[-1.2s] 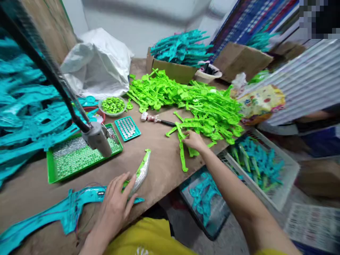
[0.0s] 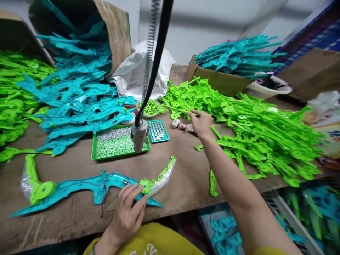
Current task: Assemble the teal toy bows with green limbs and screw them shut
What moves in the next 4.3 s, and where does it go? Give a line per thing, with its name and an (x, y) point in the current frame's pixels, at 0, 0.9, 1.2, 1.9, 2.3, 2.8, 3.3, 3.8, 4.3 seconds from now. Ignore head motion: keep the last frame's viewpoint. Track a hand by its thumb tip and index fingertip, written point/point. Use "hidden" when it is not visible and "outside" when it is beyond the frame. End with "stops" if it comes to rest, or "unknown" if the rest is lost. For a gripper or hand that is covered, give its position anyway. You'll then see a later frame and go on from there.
teal toy bow body: (101, 184) (101, 184) (101, 184) (101, 184) (101, 184) (101, 184) (101, 184) (103, 191) (104, 189)
green limb with clear blade: (161, 181) (163, 180) (163, 179) (167, 180) (166, 180) (166, 182) (165, 182) (170, 178) (167, 178)
left hand: (140, 202)/(148, 197) (158, 189)/(155, 176) (157, 189)/(153, 175) (154, 190)/(156, 180) (156, 192)/(156, 177) (157, 200)/(147, 192) (156, 201)/(146, 188) (146, 195)/(145, 187) (149, 185)/(145, 185)
right hand: (188, 113)/(188, 112) (174, 157)/(174, 156) (172, 158)/(174, 157) (175, 160)/(177, 160) (162, 175)/(163, 173) (161, 176)/(164, 173) (159, 178)/(164, 173) (154, 185)/(158, 177) (147, 191)/(149, 186)

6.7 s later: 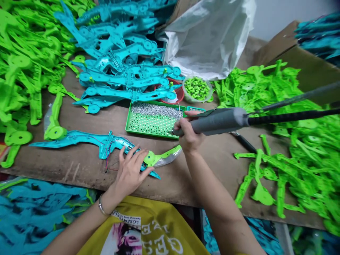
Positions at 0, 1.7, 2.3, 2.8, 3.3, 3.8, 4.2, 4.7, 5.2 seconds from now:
gray electric screwdriver: (215, 122) (195, 163) (210, 122) (242, 151) (231, 134) (223, 123) (212, 119) (267, 140) (239, 134)
left hand: (152, 167)/(150, 153) (151, 166)/(149, 153) (152, 165)/(150, 152) (152, 166)/(160, 159) stops
right hand: (181, 117)/(185, 110) (156, 162)/(160, 154) (179, 120)/(186, 119) (194, 139)/(201, 135) unknown

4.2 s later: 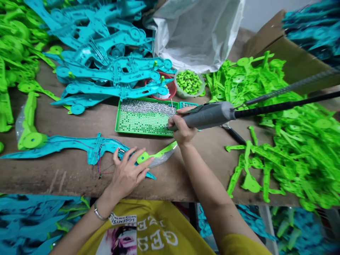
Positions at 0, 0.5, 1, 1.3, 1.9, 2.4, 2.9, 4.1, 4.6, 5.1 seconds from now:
teal toy bow body: (96, 147) (96, 147) (96, 147) (96, 147) (96, 148) (131, 163) (140, 168) (145, 169) stops
green limb with clear blade: (161, 157) (161, 157) (161, 157) (161, 157) (161, 157) (196, 160) (202, 169) stops
green limb cover: (160, 153) (160, 153) (160, 153) (160, 153) (160, 153) (195, 157) (200, 164) stops
gray electric screwdriver: (205, 116) (262, 137) (232, 131) (242, 131) (211, 126) stops
left hand: (146, 166)/(153, 160) (146, 166)/(153, 160) (147, 167)/(154, 160) (148, 168)/(154, 160) (82, 173)/(92, 155) (122, 182)/(132, 171) (139, 165)/(149, 164) (140, 168)/(144, 167) (139, 169)/(143, 171) (140, 177)/(143, 178)
right hand: (174, 115)/(180, 113) (212, 127)/(222, 123) (192, 128)/(198, 129) (192, 127)/(196, 125) (156, 161)/(169, 147) (175, 173)/(169, 165) (151, 194)/(149, 188) (156, 179)/(151, 178) (167, 171)/(167, 167) (153, 161)/(147, 158)

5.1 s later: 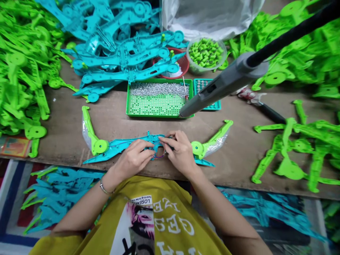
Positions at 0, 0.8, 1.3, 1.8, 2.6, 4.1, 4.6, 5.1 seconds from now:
left hand: (151, 155)/(154, 155) (161, 145)/(160, 145) (157, 142)/(159, 143) (156, 141)/(158, 142) (151, 148)/(152, 150) (153, 148)/(156, 136) (158, 145)/(158, 138) (159, 144)/(158, 146)
right hand: (164, 141)/(158, 138) (167, 140)/(162, 138) (180, 144)/(176, 140) (164, 147)/(164, 142) (163, 150)/(160, 147) (164, 137)/(158, 136) (161, 141)/(159, 136) (165, 145)/(164, 137)

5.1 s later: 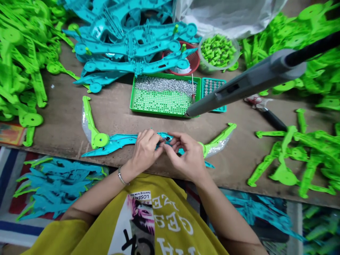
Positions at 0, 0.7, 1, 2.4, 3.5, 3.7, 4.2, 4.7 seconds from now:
left hand: (162, 141)/(161, 144) (160, 138)/(159, 139) (160, 136)/(159, 138) (162, 139)/(159, 136) (160, 139)/(163, 131) (160, 138)/(162, 127) (160, 138)/(161, 142) (159, 139)/(161, 140)
right hand: (169, 143)/(168, 135) (165, 141)/(166, 136) (165, 141)/(167, 135) (166, 137)/(164, 139) (167, 137)/(163, 135) (166, 135)/(162, 132) (170, 137)/(163, 137) (166, 140)/(164, 138)

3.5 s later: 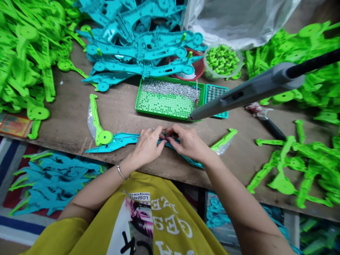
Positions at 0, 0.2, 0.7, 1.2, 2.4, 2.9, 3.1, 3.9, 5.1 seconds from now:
left hand: (163, 140)/(166, 132) (162, 139)/(166, 129) (163, 139)/(164, 143) (162, 140)/(164, 141) (157, 149)/(165, 141) (159, 145)/(164, 141) (159, 143)/(162, 142) (159, 142)/(161, 143) (158, 147)/(163, 143)
right hand: (170, 138)/(166, 136) (169, 136)/(166, 133) (173, 139)/(167, 138) (169, 141)/(167, 140) (170, 139)/(162, 135) (168, 138)/(161, 137) (167, 136)/(162, 136) (167, 137)/(162, 138) (163, 139)/(166, 130)

